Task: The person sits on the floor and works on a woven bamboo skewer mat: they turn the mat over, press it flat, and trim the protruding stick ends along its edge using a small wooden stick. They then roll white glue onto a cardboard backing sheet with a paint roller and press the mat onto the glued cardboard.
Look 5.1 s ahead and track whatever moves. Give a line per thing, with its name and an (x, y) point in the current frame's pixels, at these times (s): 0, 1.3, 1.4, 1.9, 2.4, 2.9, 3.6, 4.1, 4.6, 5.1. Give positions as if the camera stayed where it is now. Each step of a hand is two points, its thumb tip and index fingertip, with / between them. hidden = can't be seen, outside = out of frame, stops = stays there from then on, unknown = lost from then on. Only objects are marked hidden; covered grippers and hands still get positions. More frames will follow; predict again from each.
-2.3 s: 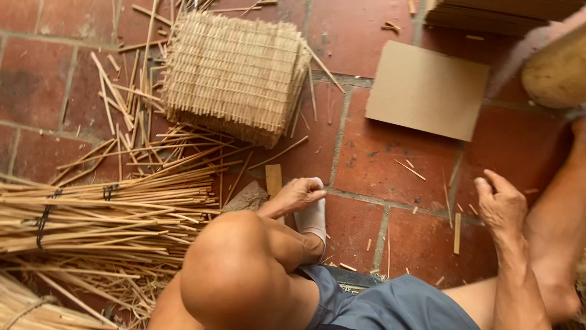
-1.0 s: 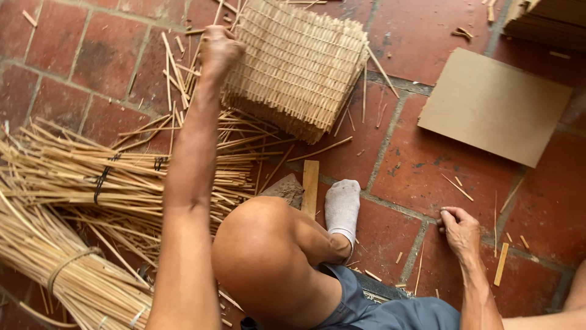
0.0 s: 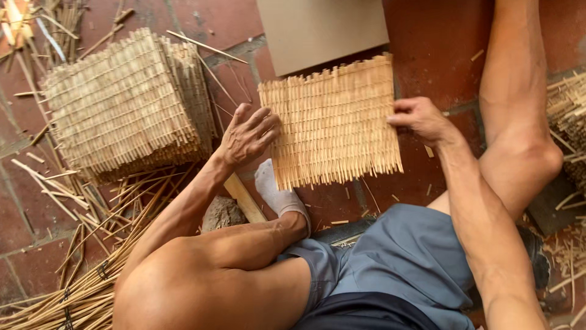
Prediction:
small flat wooden stick: (428, 149) (411, 131) (411, 133) (401, 126) (422, 91) (395, 71) (395, 67) (381, 74) (382, 82) (375, 77)
thin bamboo splinter: hidden hidden hidden hidden (447, 88) (400, 64) (384, 60) (365, 63) (353, 65) (353, 65)
left hand: (270, 134)/(277, 127) (378, 153)/(383, 118) (378, 153)/(384, 119) (384, 153)/(388, 116) (386, 151)/(395, 117) stops
right hand: (389, 117)/(383, 113) (409, 132)/(419, 122) (406, 135)/(415, 126) (413, 131)/(413, 129) (423, 87)/(421, 94) (395, 68)/(391, 64) (392, 66)/(389, 66) (380, 68)/(377, 70) (380, 74)/(376, 77) (371, 72)/(369, 73)

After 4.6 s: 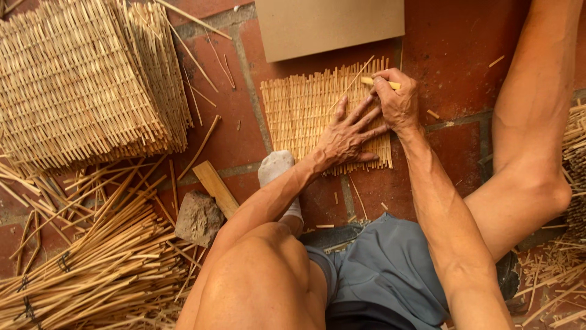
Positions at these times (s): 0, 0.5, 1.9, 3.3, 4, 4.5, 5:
small flat wooden stick: (381, 83) (373, 77) (355, 82) (314, 79) (315, 78) (305, 80) (295, 79)
left hand: (379, 160)/(390, 125) (379, 160)/(389, 124) (377, 161)/(382, 124) (347, 156)/(343, 113) (346, 157)/(344, 112) (346, 156)/(341, 114) (342, 151)/(341, 113)
right hand: (379, 74)/(374, 75) (369, 71)/(366, 69) (356, 75)/(352, 78) (310, 76)/(308, 77) (312, 73)/(309, 78) (301, 74)/(299, 76) (293, 75)/(291, 76)

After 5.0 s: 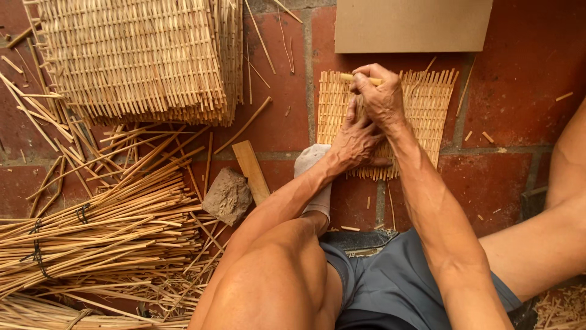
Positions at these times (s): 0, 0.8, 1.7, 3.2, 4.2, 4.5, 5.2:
small flat wooden stick: (361, 79) (398, 70) (389, 88) (426, 95) (453, 99) (469, 94) (438, 96)
left hand: (386, 161)/(394, 122) (394, 166)/(399, 124) (398, 157)/(398, 122) (411, 165)/(416, 127) (432, 167)/(441, 128) (432, 167)/(442, 127) (423, 168)/(430, 124)
right hand: (361, 74)/(357, 75) (390, 64)/(384, 67) (388, 82)/(384, 86) (426, 88)/(420, 95) (453, 92)/(447, 95) (463, 89)/(456, 91) (438, 88)/(431, 94)

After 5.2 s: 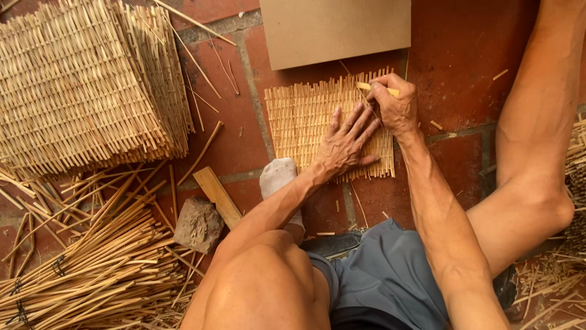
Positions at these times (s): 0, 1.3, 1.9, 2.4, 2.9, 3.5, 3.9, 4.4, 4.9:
small flat wooden stick: (378, 89) (420, 78) (383, 80) (373, 195) (376, 186) (374, 185) (357, 190) (350, 189) (350, 188)
left hand: (380, 160)/(378, 116) (356, 146)/(342, 99) (370, 148)/(367, 101) (362, 157)/(373, 122) (362, 158)/(373, 125) (365, 161)/(377, 132) (364, 160)/(375, 133) (365, 154)/(376, 132) (366, 153)/(377, 132)
right hand: (376, 82)/(372, 87) (417, 70)/(409, 67) (381, 71)/(376, 71) (383, 201)/(384, 190) (379, 194)/(379, 193) (373, 191)/(377, 192) (362, 198)/(362, 205) (353, 196)/(357, 203) (353, 195)/(356, 202)

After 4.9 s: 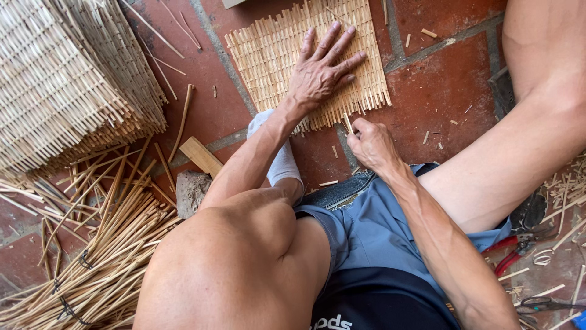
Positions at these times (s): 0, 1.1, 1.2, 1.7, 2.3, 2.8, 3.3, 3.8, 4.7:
small flat wooden stick: (349, 125) (333, 124) (333, 124) (326, 129) (320, 127) (309, 134) (312, 131) (303, 136) (294, 139)
left hand: (357, 77)/(366, 50) (340, 84)/(348, 50) (340, 86)/(348, 52) (327, 77)/(328, 39) (322, 100)/(319, 49) (322, 87)/(311, 40) (316, 102)/(308, 48) (315, 94)/(307, 48) (316, 100)/(307, 50)
right hand: (354, 131)/(358, 138) (339, 130)/(342, 134) (339, 130)/(342, 135) (335, 139)/(337, 138) (326, 135)/(331, 135) (318, 141)/(323, 139) (322, 134)/(327, 139) (314, 141)/(319, 144) (304, 143)/(310, 144)

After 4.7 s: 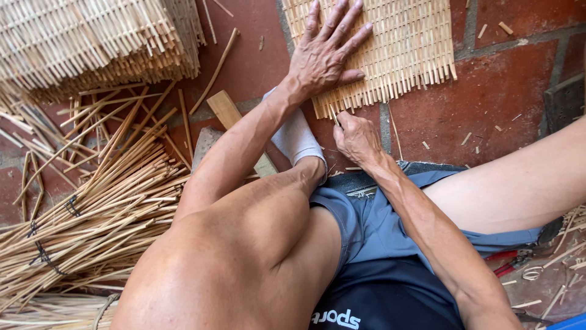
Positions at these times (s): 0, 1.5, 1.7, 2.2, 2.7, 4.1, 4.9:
small flat wooden stick: (335, 117) (438, 128) stops
left hand: (368, 80)/(371, 23) (319, 88)/(298, 47) (317, 90)/(299, 47) (319, 91)/(299, 46) (320, 91)/(299, 49) (303, 78)/(303, 55) (298, 80)/(295, 59)
right hand: (338, 124)/(344, 126) (439, 30)/outside (439, 20)/(444, 8) outside outside (408, 88)/(427, 65) outside

